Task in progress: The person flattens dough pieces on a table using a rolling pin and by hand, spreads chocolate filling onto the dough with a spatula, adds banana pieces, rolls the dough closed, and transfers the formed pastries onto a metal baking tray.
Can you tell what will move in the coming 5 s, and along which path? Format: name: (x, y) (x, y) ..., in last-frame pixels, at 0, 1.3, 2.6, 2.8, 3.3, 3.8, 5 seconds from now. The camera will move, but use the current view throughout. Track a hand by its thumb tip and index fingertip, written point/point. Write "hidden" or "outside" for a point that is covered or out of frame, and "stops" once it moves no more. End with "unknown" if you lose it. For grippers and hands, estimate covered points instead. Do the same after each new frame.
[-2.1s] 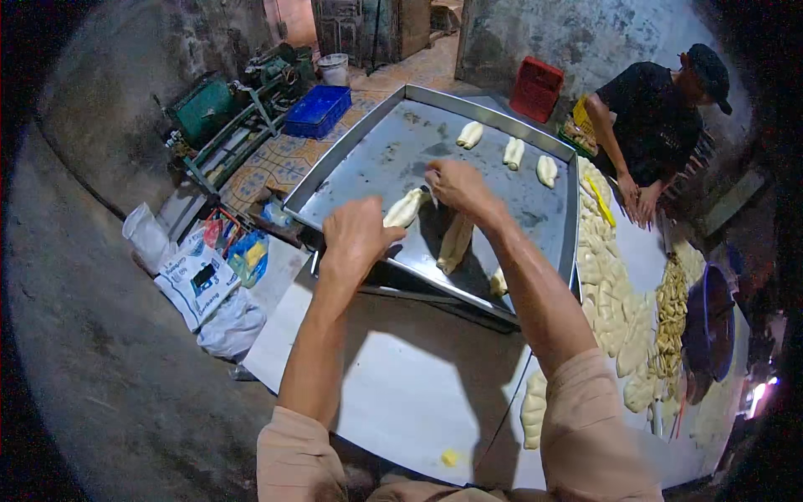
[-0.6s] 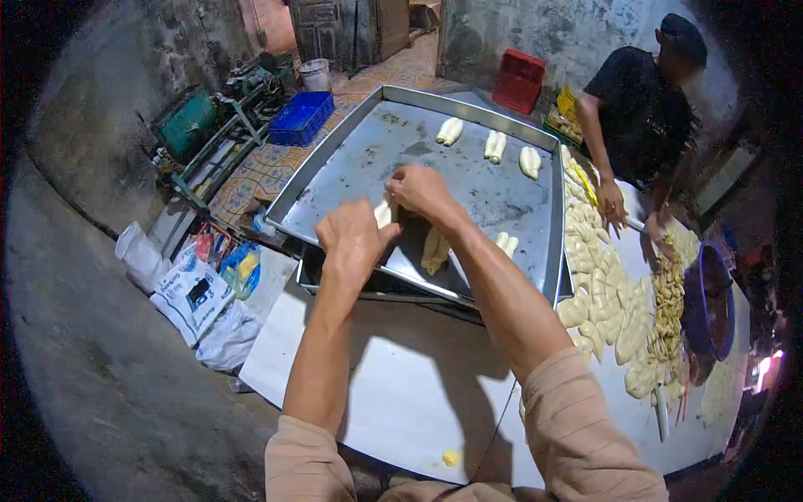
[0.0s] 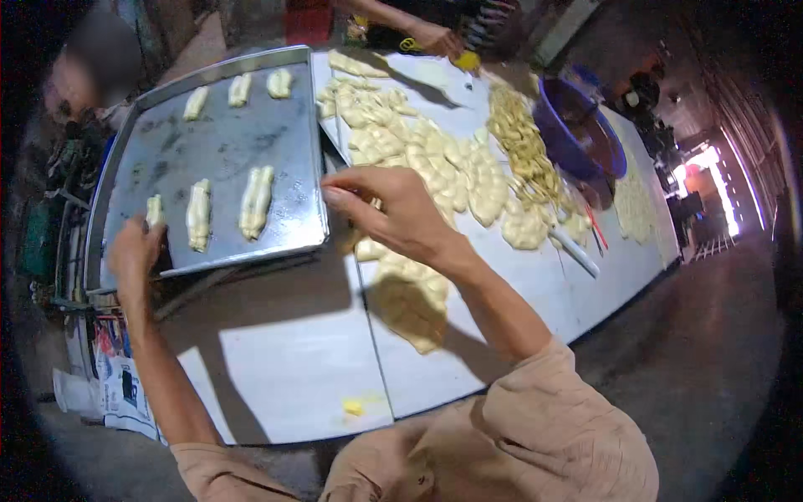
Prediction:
white rolling pin: (573, 251) (573, 251) (584, 267) (594, 261) (600, 265) (598, 271) (598, 271)
larger dough piece: hidden hidden (563, 232) (563, 232) (563, 232) (576, 232) (587, 249)
left hand: (160, 223)/(136, 217) (372, 407)/(346, 400) (508, 294)/(501, 278) (522, 287)/(515, 272) (570, 251)/(567, 239) (573, 226)/(580, 214) (585, 237)/(593, 233)
right hand: (330, 200)/(327, 187) (500, 369)/(492, 327) (579, 284)/(586, 272) (588, 278)/(595, 269) (590, 256)/(591, 254) (588, 235)/(587, 239) (594, 243)/(598, 242)

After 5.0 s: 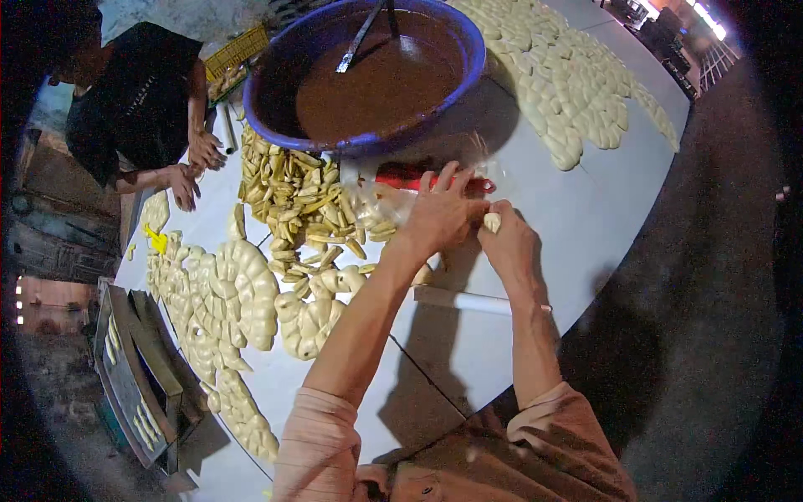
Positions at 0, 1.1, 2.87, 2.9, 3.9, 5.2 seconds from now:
white rolling pin: (482, 304) (482, 304) (482, 304) (482, 304) (471, 311) (323, 411)
larger dough piece: (492, 222) (491, 244) (349, 416) (349, 416) (357, 411) (345, 416)
left hand: (464, 220)/(481, 200) (461, 214)/(471, 210) (365, 455)/(331, 433) (365, 454)/(331, 432) (387, 443)/(355, 422) (303, 398)/(265, 375)
right hand: (483, 224)/(495, 211) (482, 245)/(486, 241) (358, 451)/(336, 413) (357, 452)/(335, 413) (467, 322)/(460, 300) (342, 419)/(324, 397)

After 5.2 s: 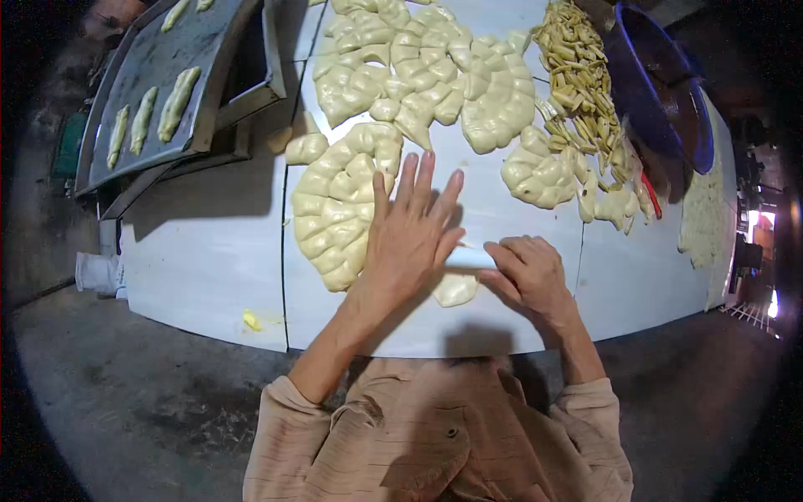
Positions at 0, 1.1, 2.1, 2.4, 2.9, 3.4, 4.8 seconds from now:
white rolling pin: (460, 257) (445, 230) (623, 275) stops
left hand: (457, 229)/(454, 172) (418, 205)/(398, 167) (450, 270)/(416, 225) (458, 318)/(433, 273) (451, 322)/(428, 281) (450, 273)/(418, 226) (601, 214)/(611, 183)
right hand: (480, 280)/(483, 244) (458, 207)/(464, 167) (441, 275)/(444, 210) (463, 335)/(463, 272) (466, 329)/(463, 278) (447, 270)/(452, 216) (613, 206)/(620, 192)

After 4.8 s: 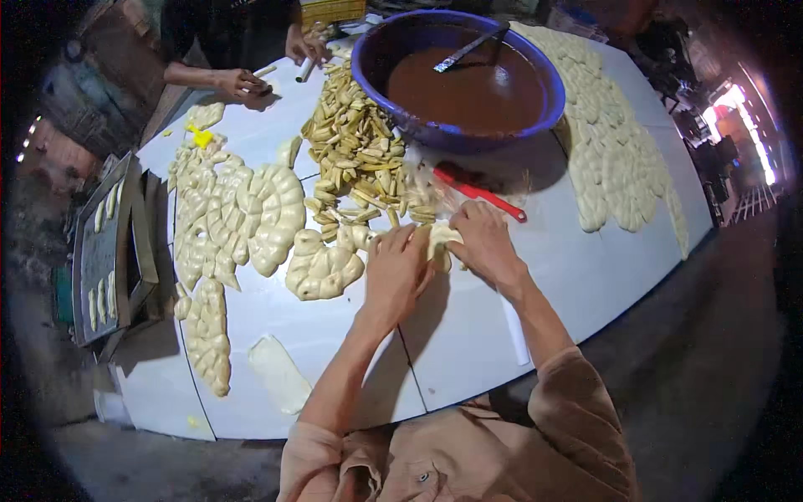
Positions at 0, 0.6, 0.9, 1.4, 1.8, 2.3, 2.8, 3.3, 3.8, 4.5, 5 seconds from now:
white rolling pin: (512, 316) (512, 316) (512, 316) (512, 316) (512, 316) (512, 316) (512, 316) (485, 298) (362, 354) (349, 342) (386, 375)
smaller dough piece: (444, 238) (468, 229) (485, 238) (403, 326) (358, 360) (358, 354) (364, 349) (365, 350) (357, 358) (343, 354) (362, 351)
left hand: (429, 262)/(423, 227) (448, 248)/(447, 221) (448, 253)/(451, 232) (356, 324)/(342, 301) (382, 390)/(365, 366) (397, 389)/(367, 356) (385, 371)/(350, 340) (398, 397)/(366, 366) (350, 359)/(321, 338) (330, 329)/(291, 298) (384, 387)/(352, 364)
right hand: (453, 243)/(457, 222) (455, 238)/(457, 232) (480, 248)/(475, 240) (407, 332)/(401, 313) (367, 372)/(359, 338) (372, 390)/(359, 342) (393, 383)/(380, 347) (487, 316)/(486, 289) (369, 338)/(355, 303) (384, 343)/(369, 319) (409, 372)/(388, 355)

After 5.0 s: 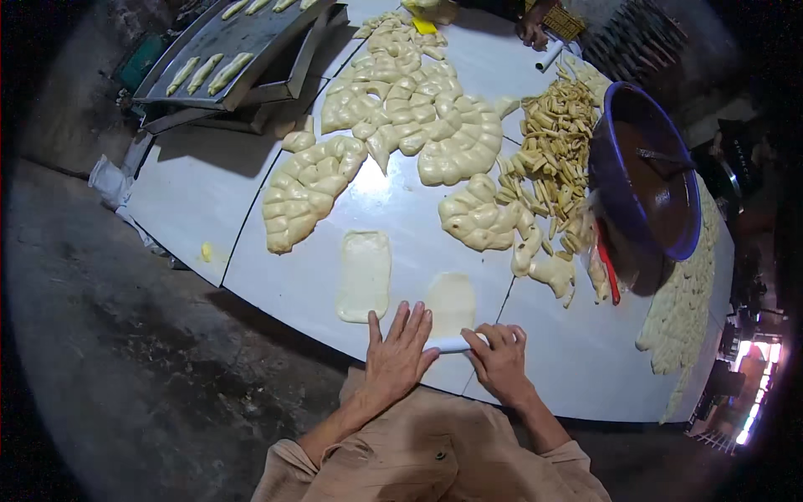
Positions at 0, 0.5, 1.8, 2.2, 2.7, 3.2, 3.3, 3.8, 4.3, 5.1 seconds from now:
white rolling pin: (449, 343) (452, 283) (535, 269) (533, 282) (533, 282) (533, 282) (535, 284) (581, 331) (585, 339) (585, 339)
red spatula: (606, 262) (606, 262) (606, 262) (606, 262) (606, 262) (606, 262) (606, 262) (606, 262) (595, 256) (661, 220)
left hand: (438, 351)/(426, 312) (437, 265)/(425, 228) (446, 304)/(438, 264) (456, 302)/(440, 251) (378, 270)/(356, 225) (365, 270)/(343, 227) (365, 273)/(345, 230) (341, 304)/(311, 273) (320, 304)/(289, 279) (313, 308)/(276, 288)
right hand: (465, 352)/(465, 327) (467, 272)/(480, 237) (521, 296)/(542, 268) (440, 301)/(457, 254) (368, 279)/(377, 233) (465, 269)/(484, 237) (509, 284)/(526, 258) (573, 330)/(590, 318) (594, 276)/(601, 266) (658, 239)/(660, 230)

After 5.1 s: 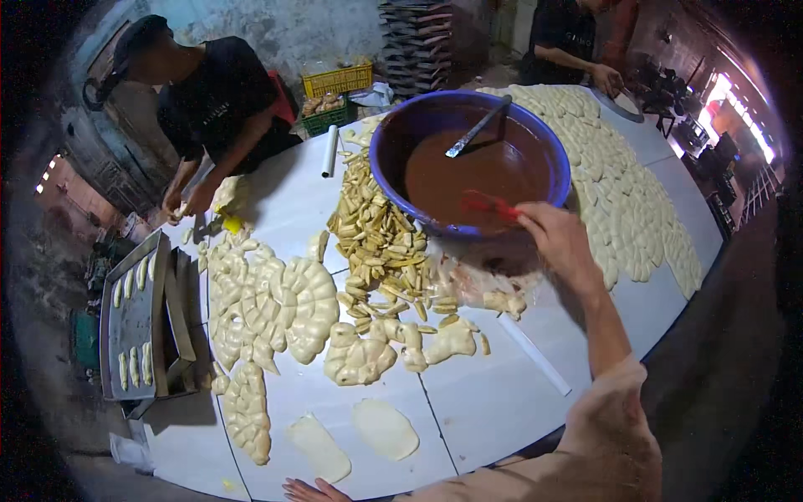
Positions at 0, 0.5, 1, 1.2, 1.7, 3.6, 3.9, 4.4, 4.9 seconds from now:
red spatula: (499, 208) (475, 216) (499, 211) (498, 215) (494, 211) (414, 416) (417, 430) (384, 437) (359, 458)
right hand: (517, 221)/(514, 209) (485, 213)/(477, 203) (503, 209)/(504, 205) (501, 213)/(505, 212) (496, 210)/(498, 207) (440, 416)/(433, 408) (450, 424)/(442, 416) (405, 437)/(405, 421) (379, 456)/(380, 443)

